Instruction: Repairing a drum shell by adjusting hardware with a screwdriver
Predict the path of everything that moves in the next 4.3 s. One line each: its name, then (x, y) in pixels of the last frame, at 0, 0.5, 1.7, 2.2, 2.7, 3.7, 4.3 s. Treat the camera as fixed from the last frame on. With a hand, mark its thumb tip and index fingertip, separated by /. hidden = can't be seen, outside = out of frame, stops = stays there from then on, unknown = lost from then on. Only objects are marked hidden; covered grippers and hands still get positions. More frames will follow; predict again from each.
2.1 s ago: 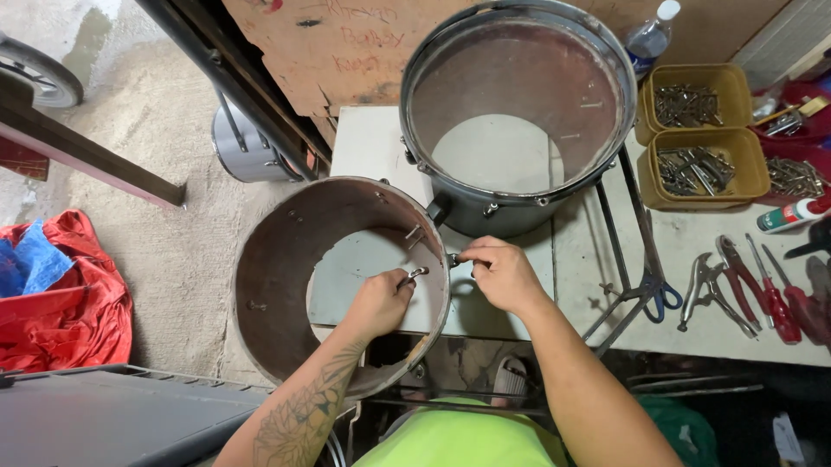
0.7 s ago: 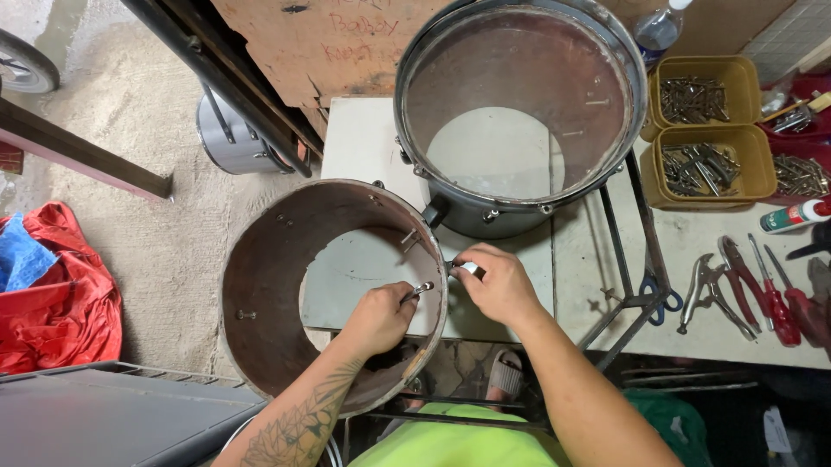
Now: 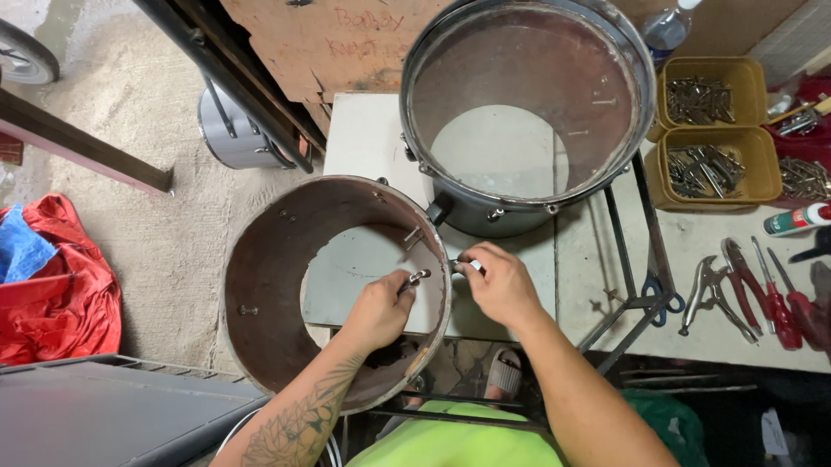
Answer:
L-shaped chrome socket wrench: (412, 280) (417, 296) (432, 271) (424, 295) (415, 296) (430, 301) (430, 268)
left hand: (413, 295)/(414, 290) (429, 291)/(428, 283) (435, 274)/(438, 263) (434, 261)/(440, 273) (437, 264)/(439, 273) (436, 267)/(440, 275) (434, 272)/(439, 263)

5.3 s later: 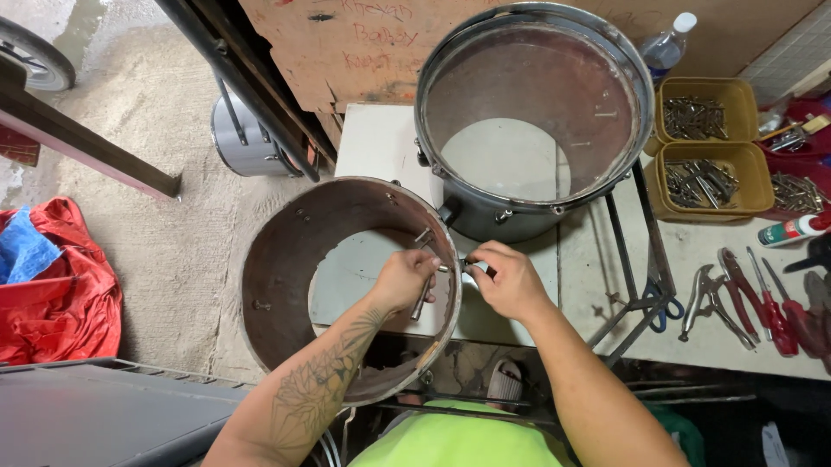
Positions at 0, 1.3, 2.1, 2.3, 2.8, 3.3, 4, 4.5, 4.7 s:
L-shaped chrome socket wrench: (423, 292) (436, 267) (433, 291) (434, 289) (442, 300) (438, 300) (442, 269) stops
left hand: (438, 261)/(439, 263) (442, 272)/(445, 258) (443, 262)/(446, 272) (443, 260)/(446, 270) (445, 259)/(444, 264) (442, 289)/(443, 274) (443, 260)/(444, 259) (439, 268)/(444, 264) (443, 284)/(446, 271)

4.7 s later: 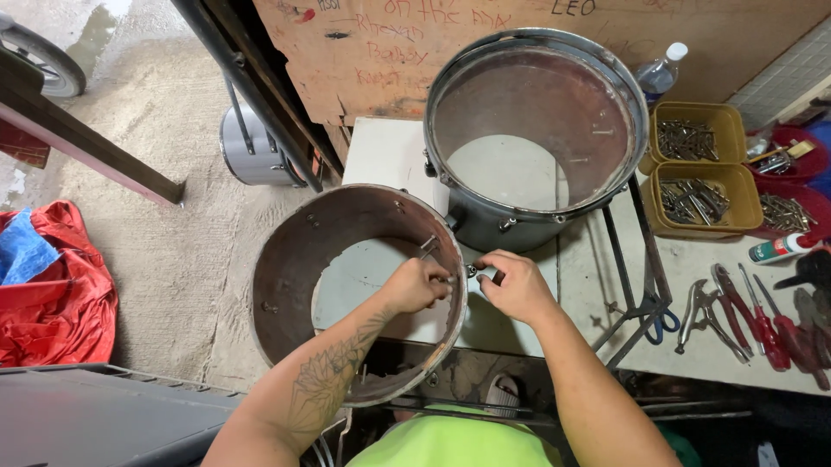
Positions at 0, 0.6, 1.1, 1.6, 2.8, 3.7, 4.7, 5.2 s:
L-shaped chrome socket wrench: (447, 280) (439, 295) (443, 303) (445, 274) (439, 279) (443, 305) stops
left hand: (447, 290)/(450, 277) (451, 263)/(451, 285) (445, 289)/(449, 288) (448, 283)/(449, 274) (448, 263)/(445, 284) (448, 285)/(445, 281) (451, 277)/(452, 283) (445, 305)/(455, 284)

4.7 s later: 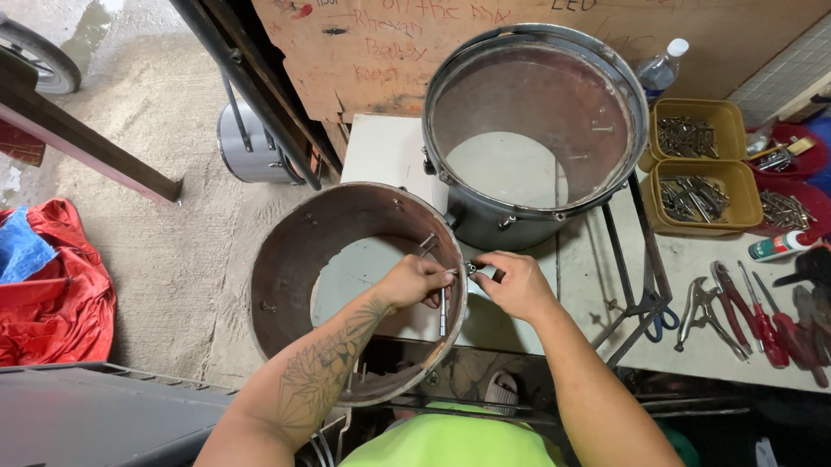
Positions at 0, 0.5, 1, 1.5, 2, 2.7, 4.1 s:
L-shaped chrome socket wrench: (443, 304) (442, 304) (441, 298) (447, 272) (426, 273) (414, 237) (725, 317)
chrome socket wrench: (484, 270) (483, 270) (482, 270) (484, 270) (486, 274) (497, 285) (767, 327)
left hand: (450, 276)/(452, 283) (445, 306)/(455, 284) (445, 304)/(450, 285) (435, 277)/(435, 280) (420, 281)/(424, 276) (430, 252)/(424, 221) (539, 387)/(531, 369)
right hand: (478, 276)/(474, 264) (477, 276)/(472, 265) (477, 276)/(472, 265) (478, 277)/(473, 265) (478, 275)/(469, 269) (477, 282)/(480, 261) (753, 336)/(762, 323)

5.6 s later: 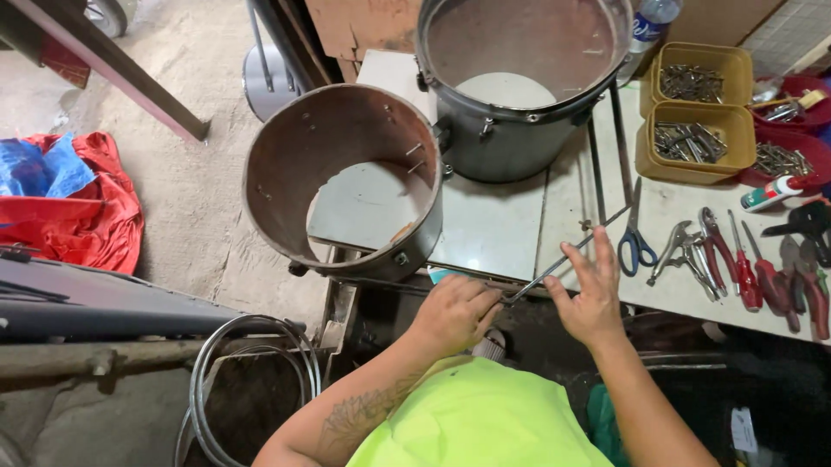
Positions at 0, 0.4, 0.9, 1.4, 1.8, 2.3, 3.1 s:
left hand: (502, 304)/(497, 297) (466, 334)/(472, 305) (391, 331)/(395, 306) (399, 314)/(398, 295) (518, 333)/(530, 298) (547, 292)/(544, 273) (532, 258)/(512, 248)
right hand: (548, 279)/(563, 247) (550, 283)/(566, 252) (547, 290)/(570, 249) (536, 286)/(542, 277) (525, 262)/(491, 253) (779, 218)/(745, 238) (790, 167)/(816, 163)

